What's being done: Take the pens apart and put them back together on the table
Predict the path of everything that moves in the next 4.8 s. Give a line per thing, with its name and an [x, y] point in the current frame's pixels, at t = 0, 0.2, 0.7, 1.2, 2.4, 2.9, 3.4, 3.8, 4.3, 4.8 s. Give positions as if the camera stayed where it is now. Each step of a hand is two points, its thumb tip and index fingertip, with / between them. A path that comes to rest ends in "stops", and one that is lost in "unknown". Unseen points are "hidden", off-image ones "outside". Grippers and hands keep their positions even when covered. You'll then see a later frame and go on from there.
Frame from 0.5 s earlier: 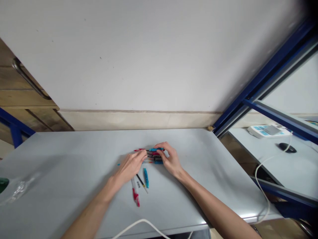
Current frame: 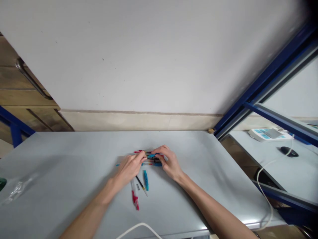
blue pen: [147, 157] [146, 156] [150, 163] [149, 153] [151, 153] [150, 154] [149, 153] [149, 152] [150, 163] [148, 166]
left hand: [145, 157]/[144, 161] [145, 157]/[144, 161] [148, 164]/[155, 152] [145, 156]/[148, 154] [149, 158]/[150, 154] [145, 156]/[147, 157] [144, 155]/[143, 151] [140, 152]/[140, 151] [142, 163]/[142, 162] [142, 167]/[141, 166]
right hand: [158, 153]/[152, 154] [157, 154]/[151, 155] [150, 162]/[146, 163] [156, 154]/[154, 153] [158, 150]/[158, 156] [157, 151]/[161, 159] [161, 150]/[166, 159] [157, 155]/[160, 156] [157, 167]/[161, 167] [155, 171]/[157, 168]

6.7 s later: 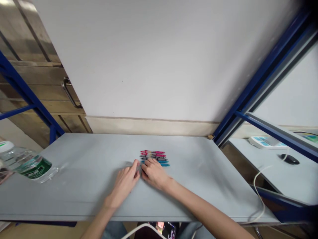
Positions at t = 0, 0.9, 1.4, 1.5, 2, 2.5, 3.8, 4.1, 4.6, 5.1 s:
clear pen barrel with red grip: [143, 174] [147, 153] [146, 155] [145, 155] [144, 154] [142, 153] [141, 155] stops
black ink refill: [149, 164] [162, 150] [154, 152] hidden hidden hidden hidden hidden hidden hidden
small metal spring: [143, 178] [143, 178] [143, 178] [143, 178] [143, 178] [143, 178] [156, 153] [156, 153] [156, 153] hidden
left hand: [137, 172]/[138, 166] [154, 154]/[156, 154] [152, 153]/[154, 155] [151, 152]/[153, 154] [153, 155]/[154, 155] [146, 150]/[149, 148] [148, 157]/[156, 156] [150, 156]/[156, 156] [149, 156]/[156, 157] [154, 158]/[155, 160]
right hand: [142, 172]/[144, 172] [165, 145]/[166, 148] [158, 151]/[157, 152] [160, 148]/[159, 148] [157, 151]/[159, 157] [146, 173]/[145, 172] [158, 153]/[157, 153] [158, 153]/[157, 154] [159, 153]/[157, 154] [155, 154]/[157, 159]

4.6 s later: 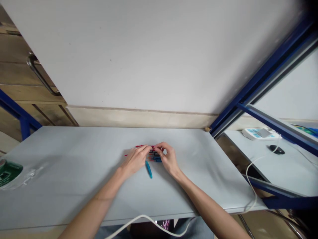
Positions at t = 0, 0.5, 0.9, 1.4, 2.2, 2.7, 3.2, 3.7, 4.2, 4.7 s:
blue upper pen barrel: [149, 169] [149, 169] [149, 170] [155, 143] [155, 148] [156, 146] [157, 146] [154, 149] [155, 154] [153, 148]
left hand: [146, 152]/[153, 152] [151, 154]/[152, 156] [148, 150]/[150, 149] [146, 148]/[147, 151] [147, 149]/[148, 151] [148, 149]/[148, 152] [149, 150]/[149, 153] [150, 153]/[153, 146] [144, 155]/[158, 145] [148, 148]/[147, 148]
right hand: [157, 148]/[154, 149] [152, 150]/[154, 154] [146, 170]/[150, 170] [157, 143]/[154, 143] [157, 143]/[157, 149] [158, 145]/[156, 144] [160, 142]/[159, 145] [155, 147]/[155, 148] [155, 152]/[150, 152] [157, 148]/[153, 149]

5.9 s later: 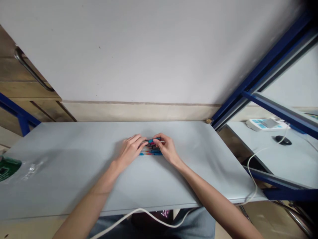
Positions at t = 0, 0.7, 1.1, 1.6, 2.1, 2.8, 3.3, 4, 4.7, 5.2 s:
clear pen barrel with red grip: [141, 143] [144, 146] [143, 164] [144, 155] [140, 155] stops
blue upper pen barrel: [154, 141] [157, 147] [158, 160] [158, 156] stops
left hand: [146, 143]/[147, 141] [146, 147]/[145, 151] [147, 162]/[144, 166] [143, 156]/[144, 153] [136, 129]/[135, 118] [135, 122]/[130, 111] [135, 122]/[130, 111] [134, 122]/[130, 111] [132, 122]/[130, 111] [131, 122]/[130, 112]
right hand: [154, 139]/[153, 141] [156, 144]/[157, 148] [160, 153]/[165, 165] [158, 158]/[159, 156] [165, 127]/[166, 118] [170, 117]/[181, 112] [170, 118]/[181, 112] [171, 120]/[181, 113] stops

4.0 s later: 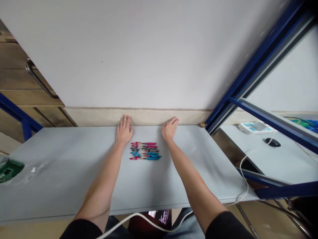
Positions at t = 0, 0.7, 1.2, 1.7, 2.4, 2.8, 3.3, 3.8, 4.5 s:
clear pen barrel with red grip: [138, 158] [138, 158] [138, 158] [138, 158] [140, 138] [141, 141] [142, 142] [140, 141] [134, 140]
blue upper pen barrel: [155, 158] [155, 158] [155, 158] [154, 158] [150, 139] [149, 141] [150, 143] [153, 139] hidden
black ink refill: hidden hidden hidden hidden hidden hidden hidden [148, 138] [145, 131]
left hand: [133, 126]/[129, 116] [131, 126]/[129, 116] [130, 126]/[129, 117] [135, 137]/[141, 135] [143, 140]/[147, 137] [141, 140]/[142, 144] [142, 142]/[143, 146] [146, 141]/[146, 139] [138, 138]/[140, 139]
right hand: [167, 125]/[177, 118] [166, 125]/[176, 118] [167, 126]/[177, 117] [151, 156]/[151, 154] [152, 138]/[149, 141] [149, 141]/[147, 141] [148, 141]/[145, 139] [155, 139]/[147, 140] [152, 141]/[150, 146]

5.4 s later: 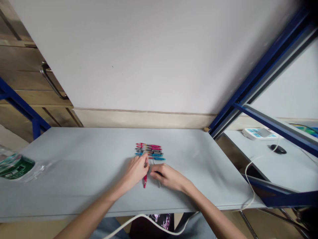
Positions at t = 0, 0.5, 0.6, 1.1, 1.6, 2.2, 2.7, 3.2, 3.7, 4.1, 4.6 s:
blue upper pen barrel: hidden hidden [155, 161] [156, 163] [154, 173] [151, 173] stops
black ink refill: [156, 172] [149, 171] stops
black pen with red refill: [149, 152] [149, 152] [149, 152] [149, 152] [150, 151] [151, 148] [148, 148] [148, 148] [148, 147] [137, 142] [139, 147]
left hand: [145, 164]/[147, 163] [147, 149]/[148, 149] [146, 150]/[147, 150] [145, 150]/[146, 151] [145, 150]/[146, 151] [150, 150]/[150, 149] [145, 151]/[146, 154] [143, 151]/[145, 153] [148, 148]/[148, 148] [140, 142]/[142, 144] [143, 145]/[143, 150]
right hand: [151, 175]/[153, 181] [150, 164]/[149, 163] [147, 167]/[148, 166] [148, 167]/[146, 165] [151, 162]/[153, 165] [154, 148]/[153, 148] [151, 150]/[150, 150] [150, 151]/[148, 148] [158, 148]/[151, 148] [165, 139]/[163, 142] [142, 169]/[143, 169]

